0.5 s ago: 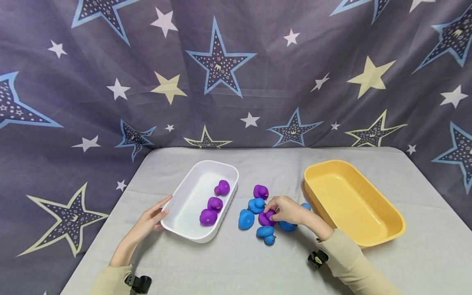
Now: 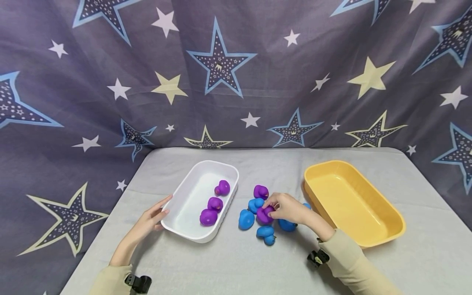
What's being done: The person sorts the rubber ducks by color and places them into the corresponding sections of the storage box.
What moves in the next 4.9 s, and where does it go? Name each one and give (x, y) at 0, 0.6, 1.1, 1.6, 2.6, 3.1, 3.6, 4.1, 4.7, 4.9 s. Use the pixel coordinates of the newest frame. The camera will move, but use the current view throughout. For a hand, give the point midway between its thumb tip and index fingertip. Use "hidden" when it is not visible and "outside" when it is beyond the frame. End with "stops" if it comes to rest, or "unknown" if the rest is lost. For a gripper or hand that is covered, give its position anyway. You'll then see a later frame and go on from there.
purple rubber duck: (265, 216) (257, 207) (248, 202) (238, 196) (219, 193) (213, 191) (209, 188) (209, 189) (200, 195) (200, 195)
right hand: (261, 211) (252, 204) (244, 198) (235, 193) (216, 189) (209, 186) (207, 183) (207, 182) (217, 179) (224, 179)

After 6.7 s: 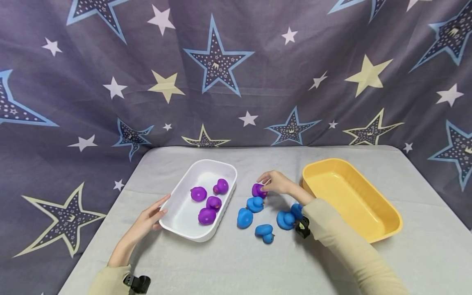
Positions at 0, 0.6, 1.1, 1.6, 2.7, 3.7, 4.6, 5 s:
purple rubber duck: (259, 191) (258, 191) (259, 190) (254, 183) (221, 188) (201, 204) (190, 210) (193, 226)
right hand: (255, 185) (256, 188) (255, 187) (251, 181) (219, 186) (198, 201) (187, 206) (187, 207)

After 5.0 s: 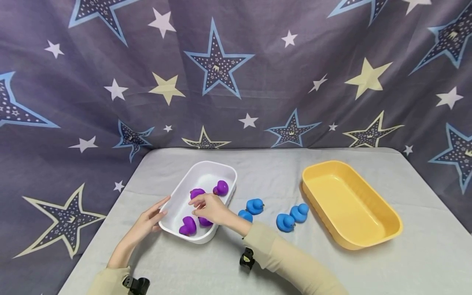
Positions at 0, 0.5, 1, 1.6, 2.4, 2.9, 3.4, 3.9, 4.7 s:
left hand: (165, 204) (165, 203) (168, 195) (203, 195) (247, 207) (260, 217) (264, 226) (265, 229) (266, 230)
right hand: (187, 208) (201, 209) (228, 203) (263, 196) (303, 192) (329, 188) (352, 188) (369, 190) (374, 198)

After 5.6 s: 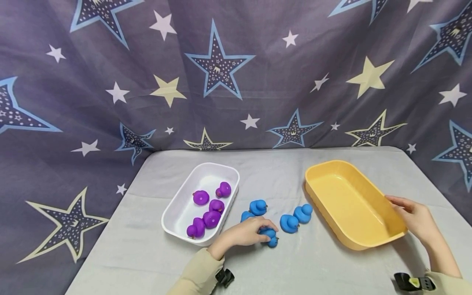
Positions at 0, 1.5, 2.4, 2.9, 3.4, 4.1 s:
blue rubber duck: (270, 237) (313, 202) (331, 192) (331, 189) (336, 185) (336, 185)
left hand: (269, 234) (309, 198) (327, 189) (327, 185) (318, 189) (303, 211)

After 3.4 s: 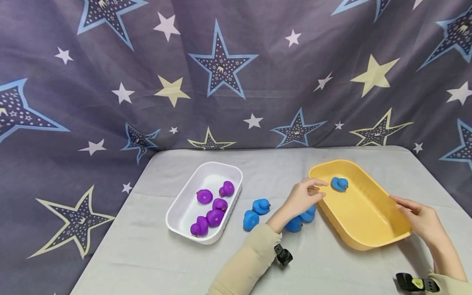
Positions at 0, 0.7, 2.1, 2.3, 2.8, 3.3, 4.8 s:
blue rubber duck: (294, 225) (294, 225) (293, 223) (294, 223) (293, 223) (292, 221) (303, 199)
left hand: (321, 189) (306, 211) (295, 220) (295, 221) (294, 223) (294, 220) (305, 198)

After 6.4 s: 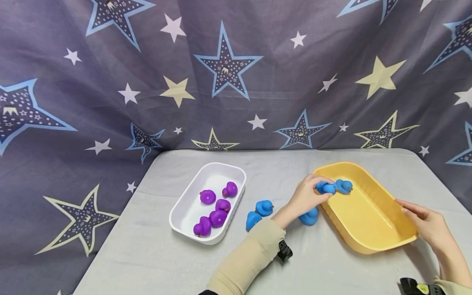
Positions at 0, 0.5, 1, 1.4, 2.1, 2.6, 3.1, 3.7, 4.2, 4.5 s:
left hand: (327, 188) (328, 188) (329, 186) (314, 186) (308, 201) (308, 207) (308, 211) (307, 215) stops

